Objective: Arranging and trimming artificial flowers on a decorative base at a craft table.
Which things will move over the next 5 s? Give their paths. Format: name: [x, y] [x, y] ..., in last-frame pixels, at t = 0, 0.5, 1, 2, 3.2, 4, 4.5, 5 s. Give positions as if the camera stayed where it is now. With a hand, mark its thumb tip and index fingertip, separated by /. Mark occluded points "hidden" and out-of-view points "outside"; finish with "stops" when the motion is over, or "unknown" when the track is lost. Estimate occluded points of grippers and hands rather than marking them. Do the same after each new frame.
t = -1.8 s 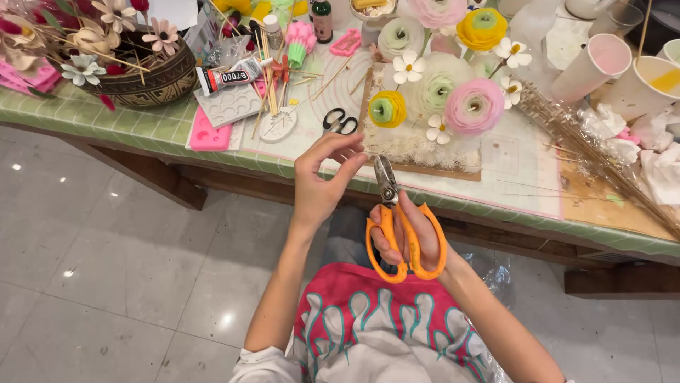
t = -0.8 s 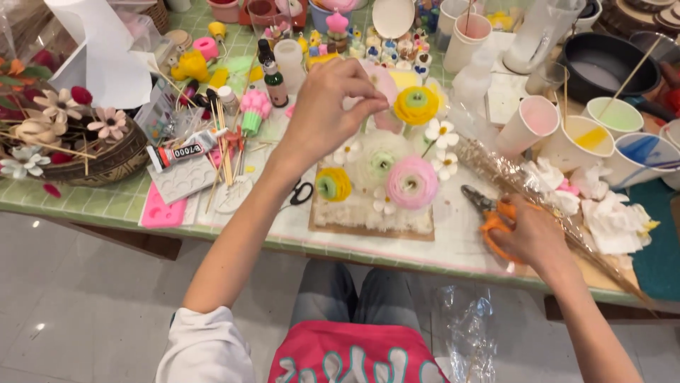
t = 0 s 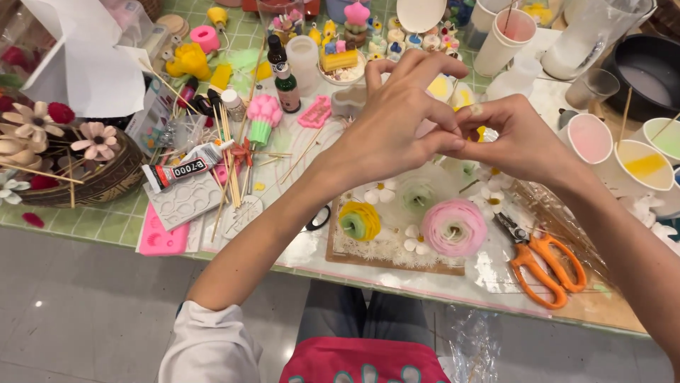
flower arrangement on square wooden base: [402, 213] [402, 213] [402, 213] [402, 213] [399, 230] [406, 248] [413, 252] [413, 252]
thin dried flower sprig: [471, 117] [453, 121] [448, 133] hidden hidden hidden [462, 201] hidden
left hand: [456, 150]/[455, 140] [431, 143]/[431, 133] [428, 151]/[428, 143] [280, 255]/[284, 249] [309, 274]/[313, 270] [290, 221]/[288, 219] [462, 186]/[462, 179] [453, 201]/[458, 191]
right hand: [450, 148]/[440, 134] [437, 148]/[433, 136] [441, 153]/[443, 140] [482, 208]/[472, 200] [471, 201]/[471, 183] [482, 259]/[492, 237] [453, 252]/[463, 224] [442, 247]/[453, 218]

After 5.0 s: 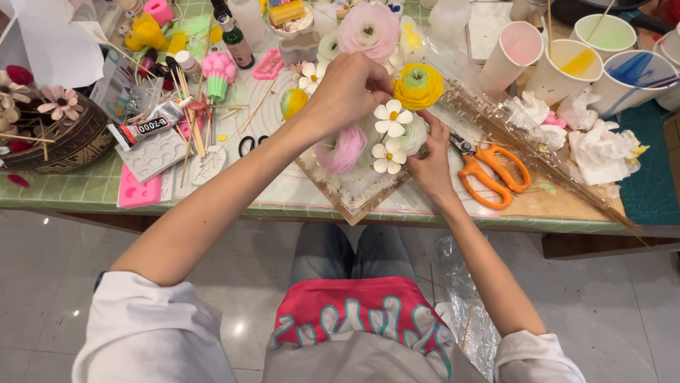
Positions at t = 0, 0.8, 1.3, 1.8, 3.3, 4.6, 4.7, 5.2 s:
orange-handled shears: [489, 170] [489, 170] [489, 170] [489, 170] [489, 170] [521, 148] [521, 149] [521, 164]
thin dried flower sprig: hidden hidden hidden hidden hidden [385, 74] [395, 64] [467, 96]
left hand: [384, 94]/[388, 85] [388, 105]/[385, 97] [383, 106]/[383, 99] [388, 102]/[384, 99] [389, 104]/[384, 101] [376, 68]/[375, 64] [386, 52]/[382, 49] [461, 100]/[458, 91]
right hand: [396, 153]/[401, 124] [432, 139]/[426, 122] [449, 137]/[443, 124] [476, 182]/[496, 144] [476, 184]/[490, 148] [507, 169]/[529, 122] [509, 172]/[530, 122] [518, 189]/[537, 131]

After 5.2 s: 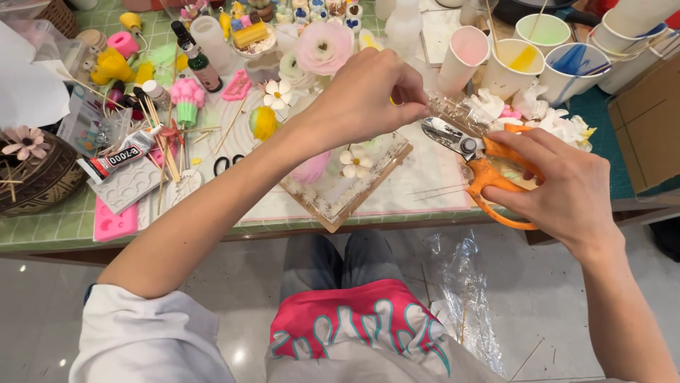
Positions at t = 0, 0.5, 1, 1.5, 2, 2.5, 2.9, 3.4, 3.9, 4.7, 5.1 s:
orange-handled shears: [489, 165] [495, 168] [483, 158] [474, 145] [477, 165] stops
thin dried flower sprig: [427, 106] [434, 99] [411, 76] [322, 83] [337, 89] [338, 86] hidden hidden hidden hidden hidden
left hand: [422, 111]/[419, 102] [430, 102]/[427, 98] [406, 81]/[403, 78] [318, 86]/[317, 82] [329, 97]/[327, 92] [333, 91]/[332, 86] [336, 96]/[331, 93] [295, 105]/[294, 93] [268, 109]/[269, 108] [260, 111]/[260, 109] [293, 115]/[296, 106]
right hand: [486, 189]/[496, 134] [490, 191]/[499, 142] [481, 175]/[491, 135] [441, 139]/[442, 122] [357, 96]/[350, 78] [348, 103]/[341, 89] [347, 110]/[340, 98] [355, 119]/[349, 108] [356, 121]/[351, 108] [360, 120]/[355, 113] [365, 122]/[360, 114]

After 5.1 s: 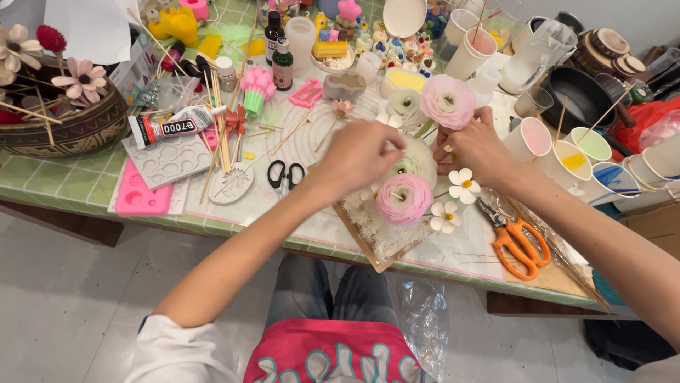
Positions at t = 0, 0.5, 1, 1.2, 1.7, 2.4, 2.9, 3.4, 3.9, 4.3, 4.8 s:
thin dried flower sprig: hidden hidden [430, 150] [431, 149] [419, 150] [433, 142] [442, 145] stops
left hand: [399, 154]/[400, 146] [442, 155]/[442, 150] [448, 157]/[446, 150] [446, 158]/[444, 153] [438, 155]/[435, 150] [443, 162]/[443, 157] [446, 161]/[446, 161] [448, 161]/[444, 159] [446, 162]/[444, 163] [447, 163]/[447, 154] [425, 149]/[425, 135]
right hand: [443, 176]/[441, 168] [441, 172]/[446, 158] [484, 163]/[477, 155] [450, 178]/[441, 171] [446, 201]/[429, 174] [426, 179]/[421, 166] [429, 182]/[424, 170] [443, 208]/[439, 197] [456, 218]/[452, 206] [458, 230]/[454, 217] [457, 234]/[452, 221]

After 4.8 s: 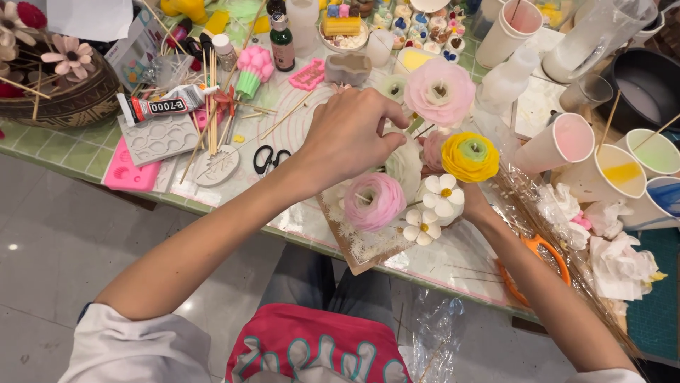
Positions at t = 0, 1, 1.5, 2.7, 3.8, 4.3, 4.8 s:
orange-handled shears: [532, 265] [532, 265] [532, 265] [532, 265] [529, 302] outside outside
short thin dried stem: hidden hidden hidden hidden hidden [494, 353] [531, 359]
left hand: [398, 139]/[403, 123] [391, 138]/[395, 126] [388, 138]/[391, 126] [315, 143]/[317, 129] [211, 206]/[218, 192] [501, 360]/[500, 355] [543, 363]/[542, 359]
right hand: [459, 234]/[457, 220] [459, 234]/[458, 220] [465, 233]/[463, 219] [460, 190]/[457, 177] [530, 328]/[547, 277] outside outside

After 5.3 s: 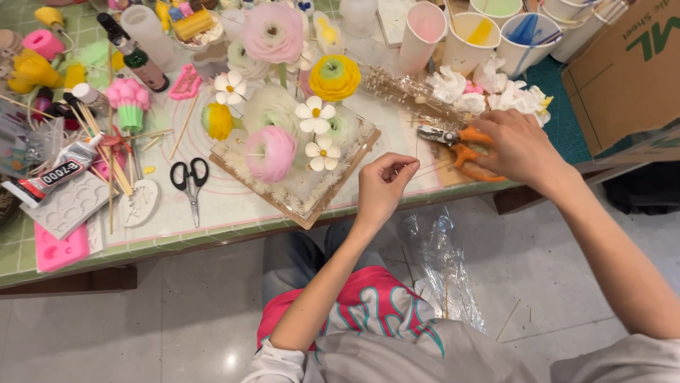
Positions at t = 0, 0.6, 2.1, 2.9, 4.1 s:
left hand: [415, 166]/[416, 164] [390, 177]/[386, 161] [384, 199]/[385, 188] stops
right hand: [472, 160]/[468, 125] [386, 118]/[383, 110] [357, 128]/[351, 121] [359, 128]/[355, 118] [364, 126]/[360, 116]

